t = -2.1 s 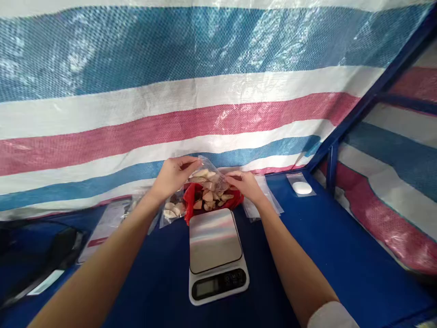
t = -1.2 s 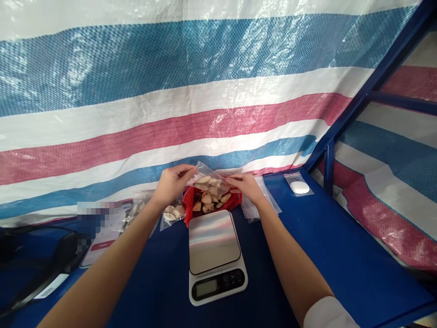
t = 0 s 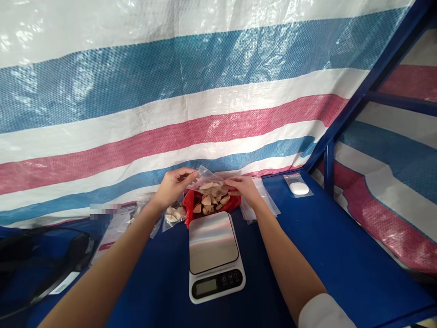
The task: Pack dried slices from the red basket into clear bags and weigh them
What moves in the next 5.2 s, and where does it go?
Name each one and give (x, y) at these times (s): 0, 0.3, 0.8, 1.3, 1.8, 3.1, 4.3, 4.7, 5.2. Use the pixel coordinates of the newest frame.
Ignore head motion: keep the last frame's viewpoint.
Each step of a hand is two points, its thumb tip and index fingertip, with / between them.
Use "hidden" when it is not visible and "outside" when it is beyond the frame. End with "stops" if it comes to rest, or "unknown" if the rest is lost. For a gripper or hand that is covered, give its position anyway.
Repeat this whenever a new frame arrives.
clear zip bag: (208, 182) (208, 182) (208, 181) (207, 180) (207, 177) (199, 179) (192, 182) stops
left hand: (201, 173)/(198, 179) (200, 174)/(198, 180) (201, 172)/(199, 177) (199, 175)/(195, 179) (199, 171)/(197, 175) (187, 173)/(187, 178) (178, 177)/(180, 181) (180, 177)/(181, 183) (173, 173)/(176, 178)
right hand: (224, 180)/(223, 182) (225, 179)/(224, 180) (224, 183)/(223, 185) (225, 182)/(223, 184) (223, 180)/(222, 182) (220, 181)/(219, 182) (214, 183)/(214, 183) (211, 191)/(212, 184) (214, 191)/(212, 186)

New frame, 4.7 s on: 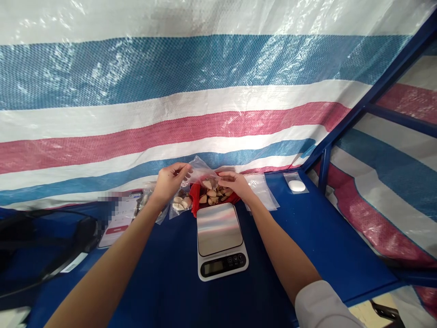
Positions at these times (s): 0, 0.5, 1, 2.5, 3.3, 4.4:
clear zip bag: (201, 171) (200, 172) (199, 171) (197, 177) (195, 178) (193, 181)
left hand: (192, 166)/(191, 173) (186, 163)/(187, 168) (193, 165)/(191, 170) (187, 170)/(187, 177) (185, 171)/(186, 177) (191, 174)/(189, 183)
right hand: (218, 183)/(218, 176) (221, 182)/(218, 179) (219, 176)/(215, 176) (217, 180)/(212, 173) (215, 176)/(211, 178) (209, 190)/(207, 186)

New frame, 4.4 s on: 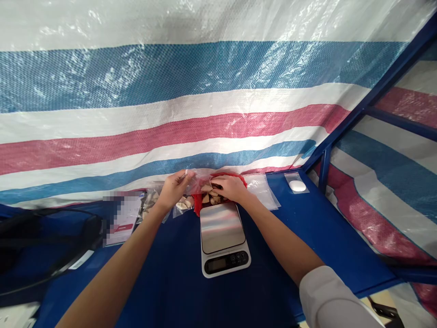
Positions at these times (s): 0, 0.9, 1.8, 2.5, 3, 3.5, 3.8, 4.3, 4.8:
clear zip bag: (197, 180) (196, 177) (195, 174) (198, 184) (202, 183) (199, 181) (196, 181) (192, 178) (188, 177)
left hand: (195, 174)/(192, 183) (188, 169)/(188, 175) (190, 167)/(189, 175) (192, 177)/(191, 185) (195, 179)/(196, 186) (193, 181)/(192, 189) (190, 180)/(191, 184) (181, 173)/(183, 177) (173, 171)/(176, 176)
right hand: (212, 189)/(209, 186) (213, 182)/(212, 178) (210, 173)/(210, 169) (212, 184)/(212, 185) (218, 180)/(217, 182) (221, 177)/(216, 175) (209, 182)/(209, 178) (215, 184)/(214, 183) (218, 181)/(215, 182)

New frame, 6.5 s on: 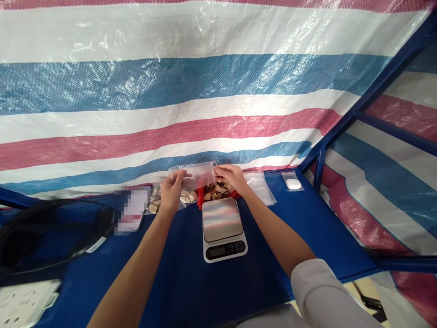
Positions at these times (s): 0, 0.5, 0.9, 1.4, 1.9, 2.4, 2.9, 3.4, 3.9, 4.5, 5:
clear zip bag: (195, 175) (210, 191) (216, 205) (222, 213) (225, 217) (226, 215) (226, 218) (241, 203) (259, 185) stops
left hand: (184, 170)/(187, 174) (200, 190)/(200, 192) (204, 197)/(203, 191) (225, 195)/(223, 196) (227, 197)/(225, 199) (225, 195)/(225, 199) (223, 197)/(224, 200) (230, 185)/(232, 187) (261, 201)/(263, 198) (262, 203)/(261, 201) (263, 207)/(261, 201)
right hand: (215, 170)/(213, 170) (224, 187)/(223, 182) (230, 193)/(227, 189) (230, 198)/(227, 194) (235, 195)/(234, 192) (233, 195)/(232, 195) (231, 197)/(231, 199) (251, 183)/(248, 183) (262, 169)/(262, 170) (260, 179)/(256, 175) (255, 186)/(249, 181)

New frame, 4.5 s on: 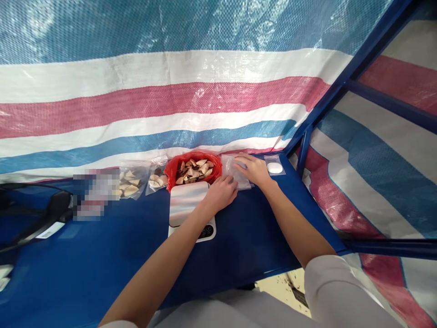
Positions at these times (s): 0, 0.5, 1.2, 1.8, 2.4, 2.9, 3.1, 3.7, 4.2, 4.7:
small clear bag of dried slices: (158, 178) (158, 178) (158, 178) (158, 178) (158, 178) (158, 178) (158, 178) (154, 177) (142, 189) (176, 197)
left hand: (237, 189)/(237, 187) (237, 193)/(238, 187) (214, 192)/(216, 185) (165, 206)/(168, 195) (169, 207)/(169, 194) (164, 191)/(167, 178) (166, 187)/(168, 173) (159, 183)/(160, 174) (147, 195)/(142, 183) (156, 203)/(163, 192)
right hand: (237, 164)/(234, 160) (233, 171)/(228, 166) (232, 182)/(228, 176) (220, 203)/(218, 194) (220, 204)/(217, 194) (221, 194)/(218, 188) (222, 194)/(219, 188) (221, 195)/(217, 189) (208, 197)/(202, 189) (194, 183)/(193, 171)

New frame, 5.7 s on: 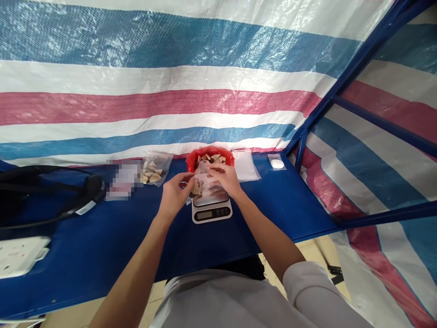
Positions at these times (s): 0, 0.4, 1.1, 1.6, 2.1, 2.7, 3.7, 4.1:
left hand: (194, 178)/(194, 177) (200, 170)/(199, 176) (199, 161)/(198, 171) (199, 161)/(199, 170) (199, 160)/(199, 172) (203, 164)/(200, 172) (205, 168)/(203, 175) (204, 168)/(201, 176)
right hand: (207, 170)/(206, 166) (206, 165)/(205, 162) (202, 167)/(200, 165) (200, 169)/(200, 172) (200, 168)/(199, 170) (201, 171)/(197, 171) (202, 171)/(203, 175) (204, 172)/(204, 175)

